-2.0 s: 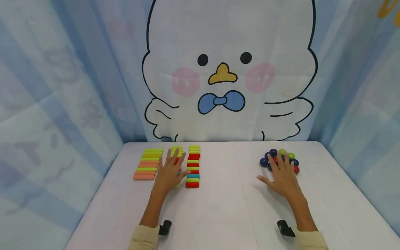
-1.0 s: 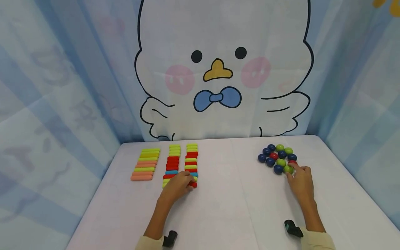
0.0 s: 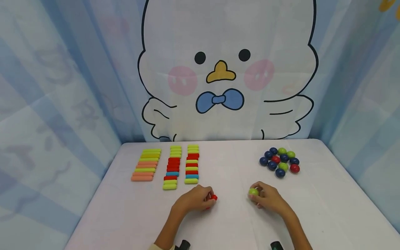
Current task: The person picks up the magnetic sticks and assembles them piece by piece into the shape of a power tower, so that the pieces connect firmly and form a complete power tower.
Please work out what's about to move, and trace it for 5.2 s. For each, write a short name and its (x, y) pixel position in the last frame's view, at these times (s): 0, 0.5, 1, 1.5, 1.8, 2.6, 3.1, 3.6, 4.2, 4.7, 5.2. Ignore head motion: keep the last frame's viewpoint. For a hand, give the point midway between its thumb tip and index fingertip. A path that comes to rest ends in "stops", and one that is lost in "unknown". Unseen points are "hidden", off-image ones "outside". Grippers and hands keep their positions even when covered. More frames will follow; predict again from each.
short red magnetic stick: (213, 198) (218, 199) (217, 201) (230, 196) (231, 195) (229, 197) (228, 199) (226, 201) (222, 197) (219, 188) (217, 183)
green magnetic ball: (254, 192) (225, 192) (225, 190) (228, 182) (229, 182) (222, 184) (220, 186) (216, 191) (211, 192) (207, 189) (205, 186)
short yellow-green magnetic stick: (191, 181) (191, 181) (191, 181) (193, 181) (193, 187) (211, 194) (213, 196) (211, 205) (211, 208) (213, 203) (212, 199)
dark blue magnetic ball: (280, 173) (280, 173) (280, 173) (280, 173) (280, 173) (280, 173) (280, 173) (280, 173) (280, 175) (279, 176) (261, 177)
left hand: (214, 200) (220, 201) (220, 199) (195, 183) (195, 188) (214, 194) (215, 196) (219, 192) (216, 193) (214, 190) (212, 186)
right hand: (251, 191) (225, 190) (223, 189) (228, 180) (229, 180) (224, 181) (221, 183) (218, 188) (265, 166) (276, 173) (257, 175)

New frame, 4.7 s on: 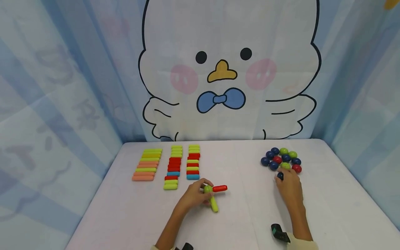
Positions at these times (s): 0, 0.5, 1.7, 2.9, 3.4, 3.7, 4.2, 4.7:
green magnetic ball: (208, 190) (206, 187) (210, 195) (210, 200) (212, 199) (214, 199) (216, 198) (226, 201)
short yellow-green magnetic stick: (214, 204) (213, 199) (219, 207) (221, 206) (222, 203) (224, 201) (228, 199) (236, 194)
dark blue magnetic ball: (281, 176) (263, 177) (230, 185) (226, 184) (221, 180) stops
dark blue magnetic ball: (273, 165) (273, 165) (273, 165) (272, 171) (250, 190) (240, 199) (240, 196) (246, 188)
left hand: (214, 190) (213, 186) (217, 194) (218, 205) (219, 203) (221, 202) (221, 197) (177, 185)
right hand: (277, 174) (258, 176) (230, 182) (269, 168) (246, 189) (238, 198) (237, 195) (243, 187)

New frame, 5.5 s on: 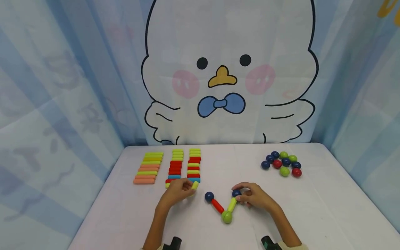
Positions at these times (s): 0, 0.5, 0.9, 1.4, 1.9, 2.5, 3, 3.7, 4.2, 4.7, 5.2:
short red magnetic stick: (217, 206) (215, 215) (216, 214) (216, 215) (217, 211) (222, 198) (218, 203) (217, 203) (216, 202) (219, 190) (221, 184)
green magnetic ball: (227, 217) (226, 224) (227, 223) (227, 224) (226, 222) (228, 210) (224, 215) (224, 215) (223, 215) (219, 203) (215, 194)
short yellow-green magnetic stick: (232, 205) (229, 210) (229, 209) (228, 210) (230, 209) (234, 200) (229, 203) (229, 204) (228, 204) (229, 196) (226, 195)
dark blue magnetic ball: (209, 197) (205, 206) (206, 205) (208, 203) (209, 200) (217, 187) (211, 193) (211, 193) (210, 193) (218, 180) (226, 176)
dark blue magnetic ball: (236, 194) (231, 197) (231, 197) (229, 197) (232, 196) (241, 190) (235, 192) (234, 192) (234, 193) (239, 190) (238, 195)
short yellow-green magnetic stick: (194, 186) (212, 192) (218, 197) (219, 200) (221, 199) (229, 189) (223, 193) (222, 192) (222, 193) (228, 185) (232, 185)
short yellow-green magnetic stick: (168, 185) (168, 185) (168, 185) (168, 185) (168, 185) (176, 188) (205, 180) (210, 185) (211, 186) (219, 173) (227, 170)
short red magnetic stick: (168, 181) (168, 181) (168, 181) (168, 181) (168, 181) (168, 181) (168, 181) (168, 181) (172, 182) (175, 182) (197, 183)
left hand: (196, 188) (214, 194) (219, 197) (222, 200) (204, 186) (179, 190) (208, 180) (213, 182) (188, 177) (176, 183) (197, 186)

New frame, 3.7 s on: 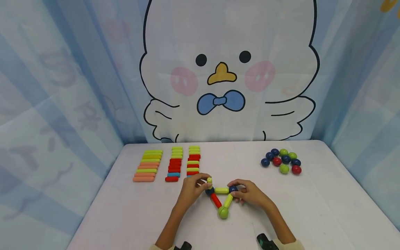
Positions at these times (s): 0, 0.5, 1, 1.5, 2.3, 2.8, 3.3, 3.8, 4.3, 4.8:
short red magnetic stick: (216, 201) (216, 200) (218, 188) (220, 182) (220, 182) (221, 183) (221, 183) (224, 188) (228, 180) (228, 182)
green magnetic ball: (223, 212) (222, 213) (219, 200) (215, 192) (215, 192) (212, 192) (212, 191) (212, 193) (218, 177) (217, 178)
short yellow-green magnetic stick: (228, 201) (227, 202) (229, 194) (226, 192) (226, 192) (224, 194) (223, 194) (222, 200) (220, 186) (219, 185)
dark blue magnetic ball: (210, 191) (210, 190) (217, 178) (225, 174) (225, 174) (228, 177) (228, 177) (234, 184) (236, 185) (239, 186)
dark blue magnetic ball: (233, 190) (233, 191) (238, 188) (238, 192) (238, 192) (236, 198) (235, 199) (232, 207) (221, 198) (219, 199)
short yellow-green magnetic stick: (222, 190) (221, 191) (227, 183) (231, 183) (231, 183) (231, 187) (232, 187) (233, 196) (230, 191) (229, 192)
short yellow-green magnetic stick: (209, 183) (210, 184) (218, 171) (227, 167) (227, 167) (230, 170) (230, 171) (236, 178) (241, 179) (240, 181)
short red magnetic stick: (171, 179) (173, 180) (174, 180) (196, 181) (215, 184) (213, 185) (213, 185) (214, 186) (218, 171) (218, 171)
short light blue magnetic stick: (193, 178) (193, 178) (193, 178) (193, 178) (193, 178) (194, 179) (195, 181) (197, 188) (209, 184) (220, 189)
left hand: (212, 180) (187, 175) (175, 181) (197, 183) (217, 185) (210, 183) (197, 184) (198, 189) (212, 185) (223, 190)
right hand: (230, 189) (231, 190) (235, 185) (233, 186) (233, 187) (234, 182) (231, 177) (231, 182) (235, 181) (234, 183)

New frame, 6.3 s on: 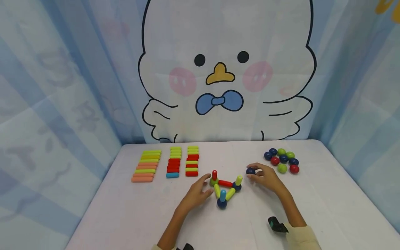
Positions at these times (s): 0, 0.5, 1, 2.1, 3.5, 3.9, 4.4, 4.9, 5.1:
short red magnetic stick: (225, 183) (225, 184) (225, 184) (218, 186) (220, 189) (222, 192) (222, 197) stops
green magnetic ball: (214, 182) (214, 182) (214, 182) hidden (219, 203) (223, 206) (227, 210) (231, 214) (230, 212)
short yellow-green magnetic stick: (217, 191) (217, 191) (218, 191) (226, 197) (231, 198) (233, 199) stops
dark blue magnetic ball: (237, 186) (237, 186) (237, 185) (223, 177) (220, 180) (220, 182) (220, 186) (219, 190) (217, 189)
dark blue magnetic ball: (222, 203) (222, 203) (222, 203) (238, 196) (241, 193) (242, 193) (242, 193) (242, 193) (240, 190)
short yellow-green magnetic stick: (230, 194) (230, 194) (230, 194) (229, 186) (230, 186) (231, 187) (231, 189) stops
short yellow-green magnetic stick: (239, 181) (239, 181) (238, 179) (222, 171) (219, 174) (219, 177) (218, 181) (217, 185) (216, 184)
short red magnetic stick: (214, 176) (214, 175) (214, 175) (214, 190) (220, 196) (225, 199) (228, 203) (233, 207) (232, 205)
short light blue magnetic stick: (223, 196) (223, 196) (223, 196) (238, 189) (241, 188) stops
dark blue magnetic ball: (251, 172) (243, 173) (241, 169) (220, 162) (218, 166) (217, 168) (216, 173) (215, 177) (213, 177)
green magnetic ball: (282, 168) (282, 168) (282, 168) (278, 172) (241, 180) stops
red magnetic ball: (275, 161) (275, 161) (275, 161) (275, 161) (275, 161) (273, 160) (276, 167) (277, 171) (272, 170)
left hand: (213, 182) (214, 183) (215, 181) (219, 194) (218, 202) (218, 181) (222, 183) (223, 189) (222, 188)
right hand: (248, 170) (241, 172) (239, 169) (276, 172) (242, 172) (266, 155) (272, 164) (273, 170) (268, 169)

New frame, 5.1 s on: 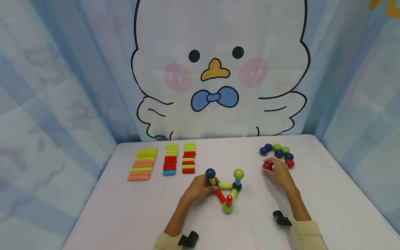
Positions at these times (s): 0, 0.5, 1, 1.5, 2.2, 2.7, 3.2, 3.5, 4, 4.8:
green magnetic ball: (227, 208) (228, 200) (231, 198) (233, 196) (233, 196) (233, 196) (232, 196) (232, 196) hidden hidden
short yellow-green magnetic stick: (233, 195) (230, 184) (228, 185) (228, 184) (228, 184) (228, 184) (228, 183) (225, 184) stops
dark blue magnetic ball: (214, 186) (211, 183) (210, 185) (209, 186) (210, 188) (210, 188) (210, 188) (209, 195) (209, 199) (209, 200)
dark blue magnetic ball: (237, 186) (230, 177) (227, 175) (226, 174) (226, 174) (226, 174) (225, 174) (219, 175) (215, 177) (216, 177)
short yellow-green magnetic stick: (226, 186) (220, 180) (219, 180) (218, 180) (218, 180) (218, 180) (218, 180) (215, 183) stops
short yellow-green magnetic stick: (212, 181) (208, 180) (209, 182) (209, 184) (209, 185) (209, 185) (209, 184) (209, 192) (209, 196) (209, 197)
short red magnetic stick: (229, 201) (230, 193) (232, 191) stops
short light blue magnetic stick: (238, 182) (230, 172) (228, 170) (227, 169) (226, 169) (226, 169) (226, 169) (219, 171) stops
dark blue magnetic ball: (210, 174) (206, 173) (207, 175) (207, 177) (208, 177) (208, 177) (207, 177) (208, 185) (209, 190) (209, 191)
green magnetic ball: (239, 174) (231, 165) (229, 163) (227, 161) (227, 162) (227, 162) (227, 162) (220, 163) (217, 165) (217, 166)
red magnetic ball: (267, 166) (249, 165) (236, 181) stops
long salmon magnetic stick: (138, 178) (138, 178) (138, 178) (138, 178) (138, 178) (138, 178) (139, 179) (140, 183) (185, 173) (211, 178)
left hand: (219, 184) (215, 182) (215, 185) (215, 185) (198, 179) (142, 176) (139, 177) (143, 182) (188, 171) (212, 180)
right hand: (264, 165) (247, 164) (234, 180) (234, 182) (243, 176) (235, 192) (230, 193) (229, 190) stops

